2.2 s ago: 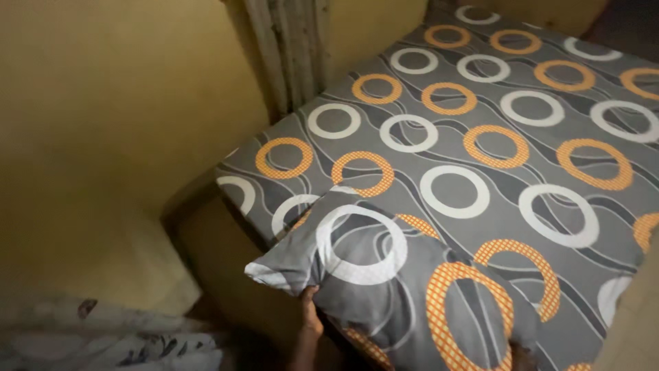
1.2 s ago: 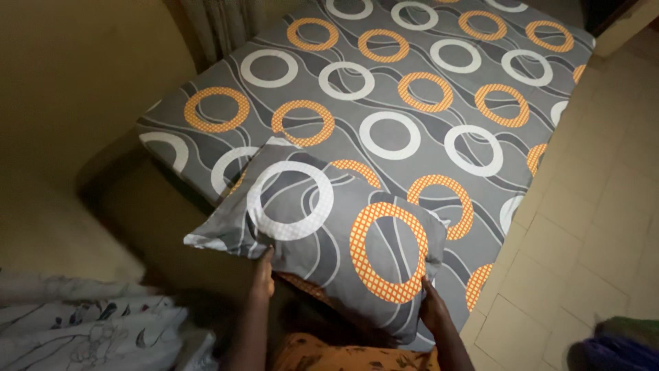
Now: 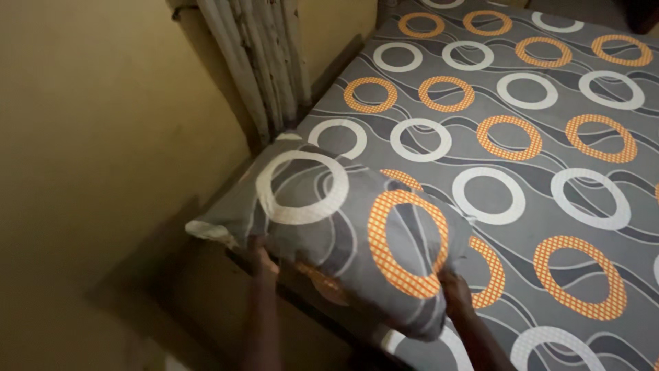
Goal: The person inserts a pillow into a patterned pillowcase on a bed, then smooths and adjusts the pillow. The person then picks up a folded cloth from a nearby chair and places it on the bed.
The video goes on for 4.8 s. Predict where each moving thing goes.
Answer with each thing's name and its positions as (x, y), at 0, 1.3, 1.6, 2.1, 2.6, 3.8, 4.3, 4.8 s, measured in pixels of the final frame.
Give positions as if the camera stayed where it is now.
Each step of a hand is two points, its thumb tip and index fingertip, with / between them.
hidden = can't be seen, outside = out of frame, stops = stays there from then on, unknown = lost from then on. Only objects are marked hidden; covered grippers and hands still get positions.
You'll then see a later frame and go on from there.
gray pillow with orange and white rings: (345, 229) (294, 222) (307, 211) (307, 211) (307, 211) hidden hidden hidden
left hand: (264, 238)/(265, 234) (338, 297)/(335, 293) (354, 309)/(359, 297) (465, 346)/(456, 344) outside outside outside outside
right hand: (440, 272)/(433, 274) (406, 336)/(402, 329) (458, 356)/(454, 350) outside outside outside outside outside

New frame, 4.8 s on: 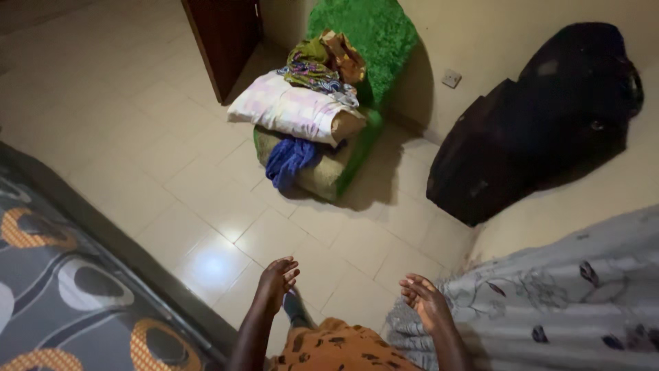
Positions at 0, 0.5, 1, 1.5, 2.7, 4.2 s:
pastel checkered pillow: (295, 109) (295, 109) (295, 109) (295, 109) (290, 70) (263, 18)
left hand: (284, 260)/(290, 258) (249, 180)/(255, 181) (254, 139)/(260, 143) (276, 113)/(280, 118) (257, 89)/(260, 97) (264, 4)/(266, 11)
right hand: (412, 280)/(409, 276) (368, 186)/(365, 187) (356, 148)/(353, 150) (343, 106)/(341, 110) (315, 93)/(319, 102) (313, 59)/(321, 53)

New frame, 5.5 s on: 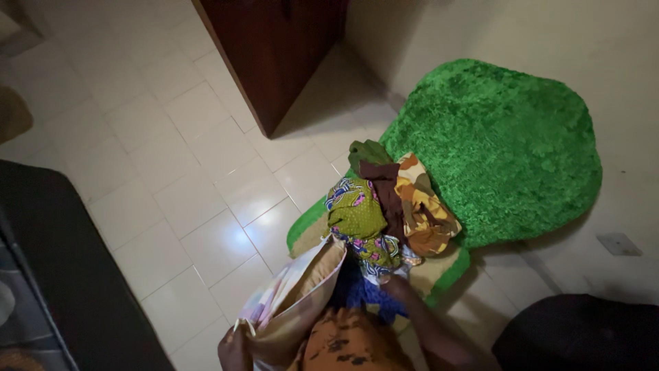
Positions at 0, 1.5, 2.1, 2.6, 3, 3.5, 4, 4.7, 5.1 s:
pastel checkered pillow: (288, 304) (298, 315) (296, 332) (299, 353) outside outside outside outside outside
gray ring-patterned pillowcase: (389, 274) (401, 269) (441, 286) (400, 257) (365, 288) (298, 353) (249, 370) (171, 310) (135, 361)
left hand: (242, 319)/(252, 322) (267, 335)/(275, 337) (265, 343)/(277, 346) outside outside outside outside outside outside
right hand: (376, 282)/(378, 281) (406, 287)/(409, 278) (492, 294)/(479, 283) (413, 256)/(405, 247) outside/(256, 361) outside outside outside outside

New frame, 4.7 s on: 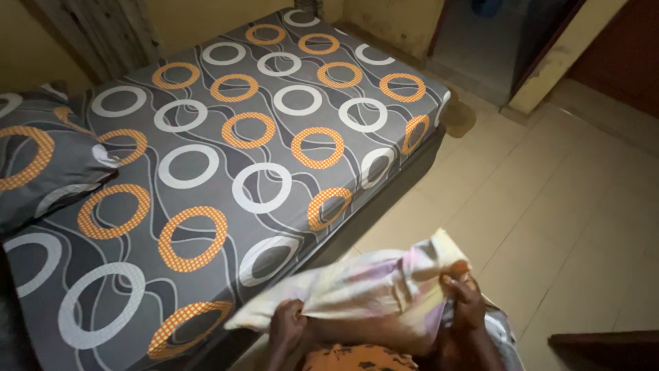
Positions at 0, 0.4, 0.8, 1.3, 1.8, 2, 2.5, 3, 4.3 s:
pastel checkered pillow: (360, 299) (338, 249) (321, 218) (308, 162) (262, 142) (266, 132) (284, 128) stops
gray ring-patterned pillowcase: (496, 340) (442, 303) (432, 258) (392, 198) (346, 191) (344, 186) (370, 162) (406, 166) (422, 201)
left hand: (300, 315)/(298, 312) (283, 260)/(281, 256) (273, 214)/(270, 214) (263, 161)/(262, 160) (261, 127)/(259, 119) (282, 149)/(275, 135) (334, 154)/(326, 143) (399, 166)/(406, 172) (395, 178)/(400, 187)
right hand: (449, 277)/(443, 268) (451, 219)/(446, 216) (433, 173)/(430, 169) (399, 117)/(396, 114) (343, 141)/(348, 142) (352, 151)/(355, 154) (398, 130)/(399, 135) (448, 154)/(460, 152) (454, 220)/(456, 217)

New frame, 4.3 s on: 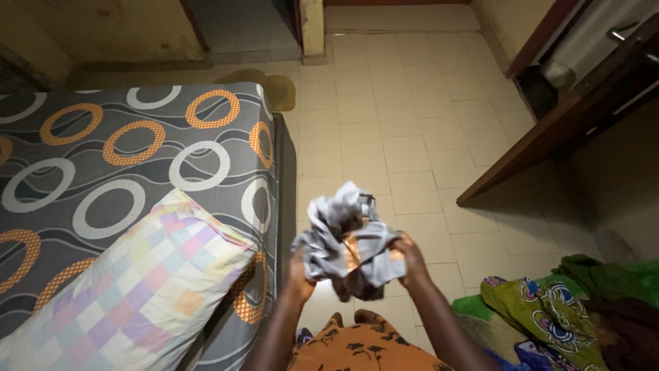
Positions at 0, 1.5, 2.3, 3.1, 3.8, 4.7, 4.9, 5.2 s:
gray ring-patterned pillowcase: (348, 245) (362, 243) (362, 261) (358, 274) (350, 277) (343, 272) (344, 271) (362, 271)
left hand: (305, 245)/(315, 243) (330, 273)/(316, 239) (326, 247)/(334, 246) (354, 267)/(341, 247) (333, 255)/(348, 260) (324, 260)/(328, 262) (319, 268)/(329, 271) (337, 266)/(350, 268)
right hand: (391, 243)/(388, 236) (386, 208)/(372, 204) (386, 220)/(386, 203) (368, 240)/(367, 244) (390, 248)/(387, 236) (364, 258)/(347, 255) (364, 247)/(341, 245) (363, 244)/(345, 245)

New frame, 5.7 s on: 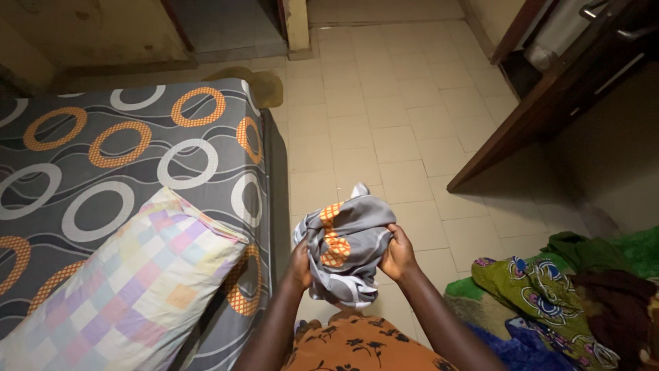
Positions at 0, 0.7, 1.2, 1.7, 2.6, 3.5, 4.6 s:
gray ring-patterned pillowcase: (345, 247) (353, 259) (356, 248) (371, 221) (357, 241) (349, 261) (374, 245)
left hand: (311, 231)/(328, 227) (316, 227)/(341, 224) (303, 243)/(317, 243) (311, 269)/(304, 261) (263, 221)/(274, 214) (303, 225)/(314, 227) (352, 259)/(352, 254)
right hand: (390, 223)/(367, 218) (361, 255)/(352, 252) (380, 230)/(363, 222) (408, 216)/(387, 208) (446, 222)/(439, 223) (384, 228)/(385, 229) (390, 207)/(393, 208)

